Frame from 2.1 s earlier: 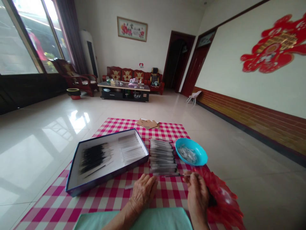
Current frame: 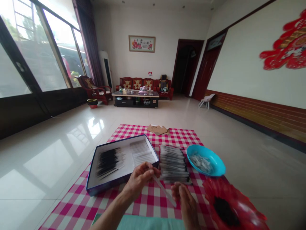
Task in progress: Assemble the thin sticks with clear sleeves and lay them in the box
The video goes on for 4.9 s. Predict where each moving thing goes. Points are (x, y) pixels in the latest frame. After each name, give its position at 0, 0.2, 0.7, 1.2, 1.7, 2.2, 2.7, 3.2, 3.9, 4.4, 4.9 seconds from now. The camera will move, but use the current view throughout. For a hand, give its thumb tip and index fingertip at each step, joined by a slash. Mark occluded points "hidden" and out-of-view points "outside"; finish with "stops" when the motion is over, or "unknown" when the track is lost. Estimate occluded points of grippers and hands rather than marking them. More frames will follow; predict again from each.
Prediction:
clear pen barrel: (164, 190) (163, 184) (162, 189) (161, 192) (164, 197) (164, 193) (165, 194) (165, 200) (164, 199) (166, 201) (164, 198)
small clear pen cap: (174, 203) (172, 190) (172, 191) (172, 192) (172, 193) (173, 188) (173, 191) (173, 195) (180, 187) (184, 182) (204, 158)
left hand: (154, 170)/(153, 172) (152, 171)/(148, 172) (162, 191)/(166, 188) (164, 193)/(166, 197) (170, 197)/(166, 206) (168, 192)/(170, 192) (168, 195)/(172, 190) (170, 196)/(171, 206) (171, 194)/(170, 203) (169, 197)/(168, 207) (167, 197)/(167, 197)
right hand: (181, 186)/(176, 185) (179, 188)/(172, 188) (172, 189)/(171, 191) (173, 187)/(172, 191) (176, 190)/(172, 189) (177, 186)/(172, 183) (177, 187)/(173, 187) (179, 188)/(172, 188) (175, 189)/(169, 188) (186, 182)/(180, 177) (203, 157)/(203, 158)

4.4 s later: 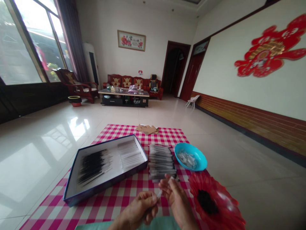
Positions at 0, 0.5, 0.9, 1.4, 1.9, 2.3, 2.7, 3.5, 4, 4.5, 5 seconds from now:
clear pen barrel: (154, 201) (151, 198) (152, 196) (126, 148) hidden hidden hidden hidden hidden hidden hidden
small clear pen cap: (171, 180) (189, 155) hidden hidden hidden hidden hidden hidden hidden hidden hidden
clear pen barrel: (164, 180) (164, 180) (164, 180) (164, 180) (164, 180) (164, 182) (158, 187) (157, 187) (145, 193) stops
left hand: (157, 197)/(156, 207) (155, 197)/(155, 197) (154, 194)/(157, 199) (130, 150)/(132, 152) unknown
right hand: (173, 180)/(167, 176) (188, 154)/(189, 155) (167, 180)/(166, 174) (163, 188)/(161, 183) (169, 187)/(167, 181) (167, 187)/(163, 180) (165, 190)/(162, 185) (167, 187)/(165, 187) (163, 190)/(160, 196) (162, 189)/(160, 193) (161, 190)/(159, 185)

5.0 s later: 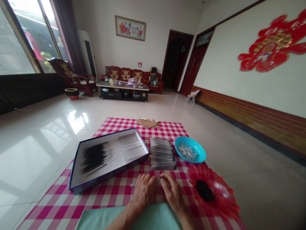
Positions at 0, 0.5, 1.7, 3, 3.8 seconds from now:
right hand: (163, 180)/(161, 176) (163, 179)/(161, 174) (164, 179)/(160, 179) (198, 177)/(195, 174) (185, 177)/(182, 176)

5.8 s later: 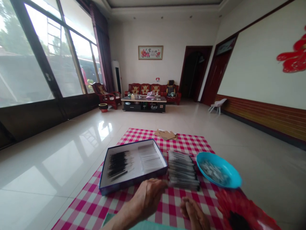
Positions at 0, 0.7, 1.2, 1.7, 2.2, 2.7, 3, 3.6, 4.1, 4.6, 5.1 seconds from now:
clear pen barrel: hidden (173, 201) (173, 202) (174, 203) (177, 208) (175, 204) (178, 209) (174, 203) (174, 204) (174, 194) (176, 201)
small clear pen cap: hidden (186, 204) (185, 203) (184, 202) (186, 204) (185, 200) (188, 202) (184, 200) (182, 198) (182, 188) (184, 191)
left hand: (159, 188)/(165, 190) (165, 197)/(164, 200) (177, 203)/(178, 208) (177, 204)/(180, 211) (183, 205)/(180, 217) (182, 204)/(183, 207) (186, 205)/(182, 216) (178, 203)/(180, 203) (181, 199)/(178, 209) (178, 195)/(179, 194) (180, 195)/(181, 207)

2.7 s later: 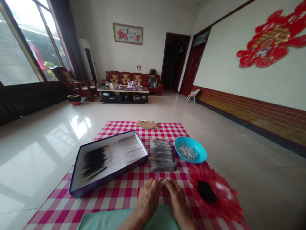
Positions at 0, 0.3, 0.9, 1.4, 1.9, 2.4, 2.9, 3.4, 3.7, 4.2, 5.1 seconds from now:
clear pen barrel: (155, 187) (157, 192) (154, 187) (154, 187) (154, 179) (155, 185) (155, 183) (153, 187) (154, 184) (154, 186) (141, 159)
small clear pen cap: (164, 181) (166, 183) (163, 182) (161, 180) (161, 172) (163, 175) (162, 174) (165, 169) (179, 156) hidden hidden
left hand: (161, 186)/(162, 188) (164, 186)/(161, 196) (158, 185)/(160, 185) (160, 182)/(158, 191) (158, 178)/(158, 178) (159, 179)/(160, 189) (161, 180)/(161, 183) (157, 181)/(158, 187) (157, 181)/(158, 185) (156, 183)/(157, 185) (143, 156)/(146, 159)
right hand: (166, 181)/(164, 181) (168, 183)/(163, 182) (166, 180)/(162, 181) (164, 176)/(160, 176) (159, 171)/(156, 170) (165, 173)/(160, 171) (164, 173)/(161, 174) (166, 170)/(164, 167) (178, 157)/(177, 158) (180, 157)/(179, 155) (164, 174)/(163, 170)

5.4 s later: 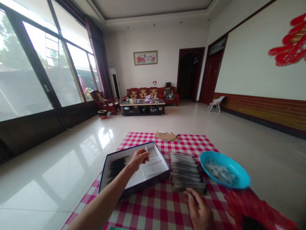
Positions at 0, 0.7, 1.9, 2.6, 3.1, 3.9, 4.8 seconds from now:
clear pen with black tip: (188, 190) (188, 190) (188, 190) (188, 190) (186, 191) (184, 192) (180, 187)
left hand: (150, 152)/(149, 154) (143, 149)/(142, 149) (151, 155)/(152, 156) (153, 154)/(153, 156) (175, 191)/(179, 191) (174, 194)/(177, 187) (167, 184)/(170, 185)
right hand: (189, 196)/(187, 191) (189, 196)/(185, 190) (188, 196)/(184, 191) (194, 196)/(191, 189) (192, 194)/(187, 185) (191, 194)/(187, 190) (199, 193)/(200, 187)

